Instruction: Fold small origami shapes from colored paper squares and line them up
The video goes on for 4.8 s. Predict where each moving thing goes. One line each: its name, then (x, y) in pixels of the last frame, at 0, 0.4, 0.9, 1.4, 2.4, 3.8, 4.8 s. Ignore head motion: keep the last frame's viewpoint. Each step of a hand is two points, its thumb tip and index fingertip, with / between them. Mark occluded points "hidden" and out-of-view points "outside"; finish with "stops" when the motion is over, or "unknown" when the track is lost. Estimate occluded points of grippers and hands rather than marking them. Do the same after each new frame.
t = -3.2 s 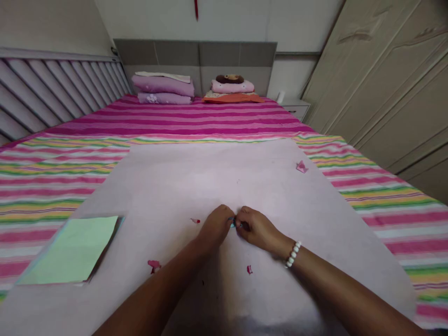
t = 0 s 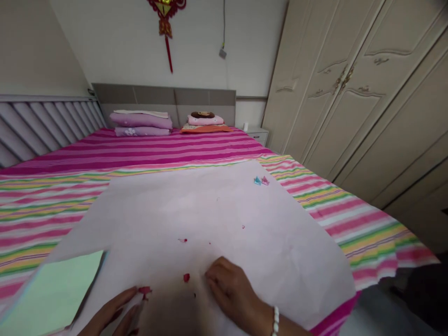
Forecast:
light green paper sheet: (56, 291) (56, 291) (56, 291) (71, 284) (15, 287) (202, 308) (172, 326)
right hand: (212, 278)/(205, 286) outside/(181, 329) outside/(187, 320) (195, 335)/(191, 320) outside/(189, 322) (205, 316)/(198, 304) outside/(198, 334)

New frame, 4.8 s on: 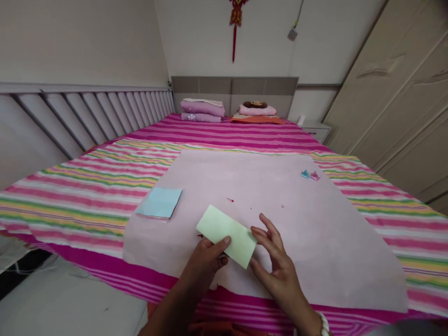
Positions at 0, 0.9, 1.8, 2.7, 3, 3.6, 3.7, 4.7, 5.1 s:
light green paper sheet: (227, 235) (228, 233) (226, 229) (235, 241) (238, 254) (238, 256) stops
left hand: (232, 236)/(234, 235) (239, 254)/(239, 247) (227, 250)/(230, 248) (228, 249)/(222, 238) (230, 251)/(218, 237) (230, 256)/(227, 247) (228, 255)/(227, 243) (227, 255)/(230, 246) (226, 253)/(227, 253)
right hand: (253, 254)/(251, 234) (246, 252)/(245, 252) (247, 255)/(248, 253) (240, 250)/(240, 250) (242, 246)/(237, 235) (245, 242)/(249, 237) (247, 243)/(250, 224) (249, 252)/(245, 243) (250, 247)/(245, 247)

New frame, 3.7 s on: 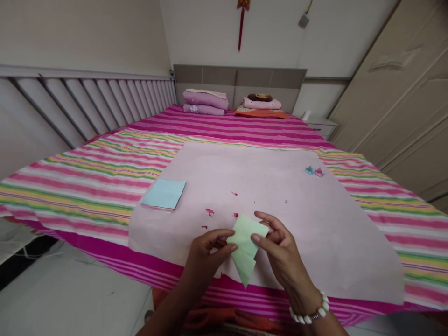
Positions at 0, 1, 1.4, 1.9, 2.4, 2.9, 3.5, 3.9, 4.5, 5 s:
light green paper sheet: (246, 245) (244, 246) (243, 248) (251, 257) (253, 249) (252, 247) (249, 243) (248, 242) (236, 251) (244, 237)
left hand: (235, 245)/(234, 234) (233, 246)/(237, 237) (232, 243)/(233, 244) (239, 245)/(230, 252) (241, 244)/(231, 256) (239, 244)/(230, 255) (236, 246)/(230, 257) (231, 246)/(229, 240) (236, 221)/(232, 230) (237, 239)/(235, 249)
right hand: (254, 235)/(257, 216) (257, 243)/(253, 234) (257, 239)/(252, 238) (256, 227)/(259, 236) (246, 235)/(249, 238) (260, 217)/(256, 230) (245, 242)/(251, 244) (245, 241)/(248, 226) (235, 253)/(240, 239) (246, 232)/(249, 220)

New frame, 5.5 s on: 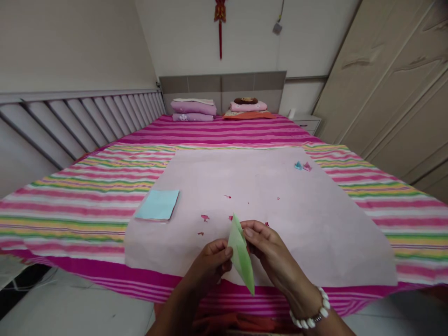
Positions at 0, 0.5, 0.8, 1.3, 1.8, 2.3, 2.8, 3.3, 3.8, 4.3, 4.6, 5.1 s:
left hand: (233, 248)/(232, 258) (234, 251)/(232, 260) (235, 252)/(231, 261) (234, 252)/(231, 260) (236, 252)/(231, 261) (236, 253)/(231, 260) (234, 249)/(230, 257) (237, 242)/(235, 242) (237, 244)/(232, 225) (231, 248)/(235, 229) (236, 259)/(238, 235) (234, 238)/(228, 223)
right hand: (242, 229)/(237, 227) (241, 228)/(238, 227) (240, 228)/(238, 228) (244, 226)/(241, 221) (247, 227)/(248, 230) (245, 227)/(248, 231) (243, 239)/(242, 222) (240, 242)/(238, 244) (242, 241)/(233, 239) (248, 246)/(233, 239) (252, 248)/(236, 241) (246, 255)/(236, 236)

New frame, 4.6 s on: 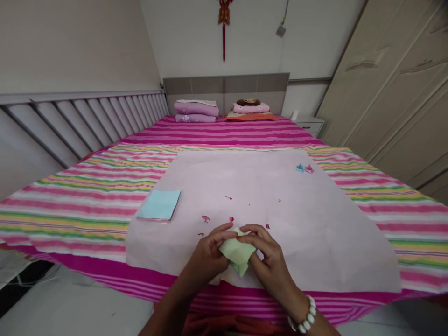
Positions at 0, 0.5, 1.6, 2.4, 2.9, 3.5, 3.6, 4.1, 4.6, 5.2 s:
light green paper sheet: (237, 252) (235, 251) (243, 240) (248, 247) (243, 244) (244, 235) (245, 232) (243, 236) stops
left hand: (236, 260)/(238, 236) (234, 240)/(228, 224) (235, 245)/(232, 248) (243, 258)/(226, 269) (239, 235)/(234, 247) (228, 232)/(231, 244) (231, 235)/(229, 225) (237, 239)/(238, 222) (235, 239)/(236, 236) (235, 242)/(235, 234)
right hand: (252, 249)/(236, 242) (246, 256)/(236, 237) (251, 235)/(253, 242) (253, 228)/(258, 240) (246, 235)/(247, 238) (245, 239)/(244, 240) (245, 239)/(244, 240) (243, 243)/(247, 249) (243, 243)/(246, 248) (242, 246)/(244, 250)

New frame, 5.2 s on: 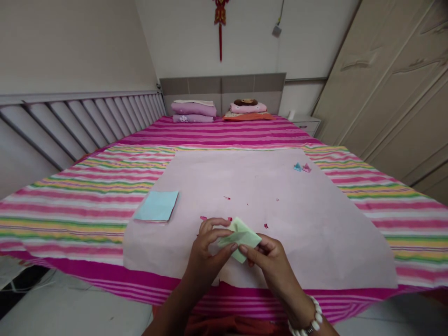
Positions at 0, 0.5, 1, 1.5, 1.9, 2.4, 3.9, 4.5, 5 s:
light green paper sheet: (241, 238) (240, 239) (239, 240) (239, 234) (244, 233) (246, 233) (241, 241) (240, 239) (233, 232)
left hand: (234, 243)/(233, 234) (230, 246)/(241, 246) (236, 248)/(239, 248) (239, 245)/(225, 225) (243, 247)/(227, 221) (238, 241)/(230, 222) (239, 238)/(235, 244) (237, 235)/(238, 236) (234, 231)/(238, 229)
right hand: (240, 247)/(242, 250) (245, 241)/(241, 249) (249, 244)/(241, 248) (241, 238)/(245, 244) (240, 236)/(244, 239) (244, 230)/(247, 238) (236, 240)/(235, 241) (238, 239)/(238, 240) (241, 235)/(246, 244)

